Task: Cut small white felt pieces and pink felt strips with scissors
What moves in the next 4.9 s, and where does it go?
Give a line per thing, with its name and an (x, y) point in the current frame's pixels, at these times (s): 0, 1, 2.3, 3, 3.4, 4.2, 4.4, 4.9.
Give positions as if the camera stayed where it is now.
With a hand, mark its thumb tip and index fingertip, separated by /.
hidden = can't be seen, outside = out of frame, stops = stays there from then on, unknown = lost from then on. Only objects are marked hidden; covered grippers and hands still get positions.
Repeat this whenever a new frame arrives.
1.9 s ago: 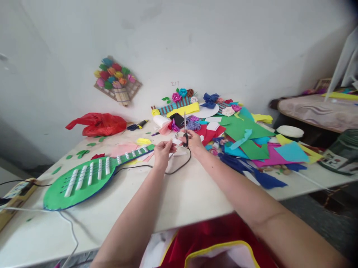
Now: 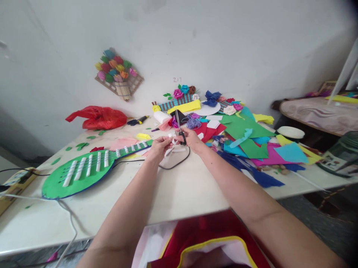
black-handled scissors: (181, 130) (175, 138) (172, 141) stops
small white felt piece: (173, 138) (167, 136) (162, 136) stops
left hand: (173, 138)/(171, 140) (163, 133)/(162, 136) (160, 133)/(158, 136) (159, 133)/(158, 136) (159, 132)/(158, 136) (163, 133)/(160, 137) stops
right hand: (175, 139)/(175, 131) (171, 144)/(172, 140) (173, 148)/(174, 141) stops

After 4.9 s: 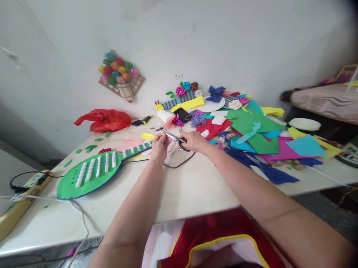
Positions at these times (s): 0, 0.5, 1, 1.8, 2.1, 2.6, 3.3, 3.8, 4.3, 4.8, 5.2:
black-handled scissors: (177, 138) (177, 138) (177, 139) (182, 133) (182, 131) (183, 131) (183, 130) (181, 132) (178, 140) stops
small white felt piece: (167, 135) (168, 136) (169, 136) (173, 137) (175, 136) (175, 137) (177, 136) (171, 134) (168, 134) stops
left hand: (166, 132)/(164, 135) (169, 133)/(167, 136) (168, 132)/(166, 137) (170, 132)/(169, 137) (172, 133)/(171, 136) (172, 133)/(171, 137) (173, 134)/(173, 135) (172, 134)/(169, 133) (168, 133)/(165, 133) stops
right hand: (177, 146)/(180, 140) (176, 146)/(180, 139) (177, 145)/(180, 140) (176, 141)/(180, 136) (178, 139)/(180, 134) (179, 137)/(181, 134) (178, 138)/(181, 133) (176, 139)/(179, 137) (175, 147)/(178, 146) (178, 148)/(181, 143) (180, 148)/(182, 138)

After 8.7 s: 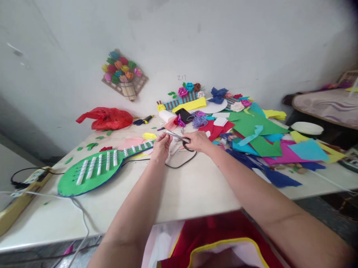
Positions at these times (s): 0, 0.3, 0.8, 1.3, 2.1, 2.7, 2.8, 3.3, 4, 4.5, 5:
black-handled scissors: (181, 138) (181, 138) (181, 138) (181, 138) (181, 138) (181, 138) (181, 138) (181, 138) (183, 137) (186, 130) (186, 130)
small white felt piece: (169, 135) (170, 135) (171, 135) (171, 136) (174, 136) (176, 137) (176, 137) (177, 138) (178, 137) (178, 136) (180, 138)
left hand: (170, 135)/(166, 134) (170, 135)/(166, 134) (172, 136)/(168, 135) (172, 135)/(169, 134) (173, 135)/(170, 135) (175, 136)/(172, 136) (175, 136)/(172, 135) (177, 137)/(174, 136) stops
right hand: (181, 147)/(183, 139) (181, 147)/(183, 139) (181, 147)/(183, 138) (182, 146)/(183, 138) (180, 146)/(184, 138) (181, 146)/(184, 138) (180, 146)/(184, 138) (181, 145)/(185, 138) (181, 143)/(185, 138) (181, 137)/(185, 134) (181, 138)/(183, 134)

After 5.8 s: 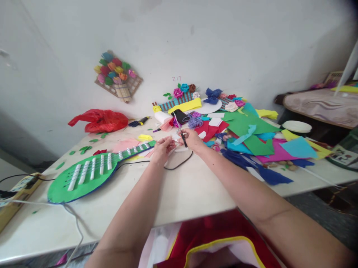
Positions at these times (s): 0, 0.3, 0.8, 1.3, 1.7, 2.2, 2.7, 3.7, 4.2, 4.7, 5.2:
black-handled scissors: (181, 130) (179, 132) (178, 140) (178, 142) (177, 141) stops
small white felt piece: (176, 138) (173, 137) (166, 136) stops
left hand: (172, 137)/(171, 139) (169, 135)/(167, 137) (162, 133)/(160, 135) (162, 133)/(160, 136) (161, 134)/(158, 135) (160, 134)/(158, 136) (160, 134)/(159, 136) stops
right hand: (176, 140)/(178, 134) (174, 142)/(176, 136) (177, 149)/(179, 146) (178, 151)/(179, 146) (178, 151)/(179, 144) (177, 150)/(179, 143) (178, 149)/(179, 142) (178, 149)/(177, 138) (177, 149)/(177, 136) stops

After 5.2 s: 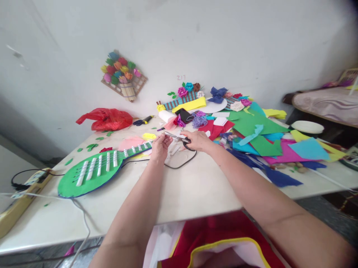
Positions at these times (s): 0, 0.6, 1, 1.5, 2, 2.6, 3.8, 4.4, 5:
black-handled scissors: (180, 138) (180, 138) (180, 138) (180, 138) (180, 138) (180, 138) (186, 128) stops
small white felt piece: (168, 135) (169, 135) (171, 135) (171, 135) (171, 136) (173, 137) (178, 136) stops
left hand: (165, 134)/(165, 135) (166, 134)/(166, 136) (168, 134)/(167, 136) (168, 134)/(167, 136) (170, 134)/(168, 136) (172, 135)/(171, 137) (172, 132)/(174, 136) (176, 134)/(173, 141) (176, 135)/(176, 139)
right hand: (182, 147)/(181, 133) (182, 147)/(181, 133) (182, 147)/(181, 131) (183, 146)/(181, 131) (182, 147)/(180, 131) (182, 146)/(180, 129) (182, 135)/(182, 128) (182, 137)/(182, 131) (181, 139)/(181, 127)

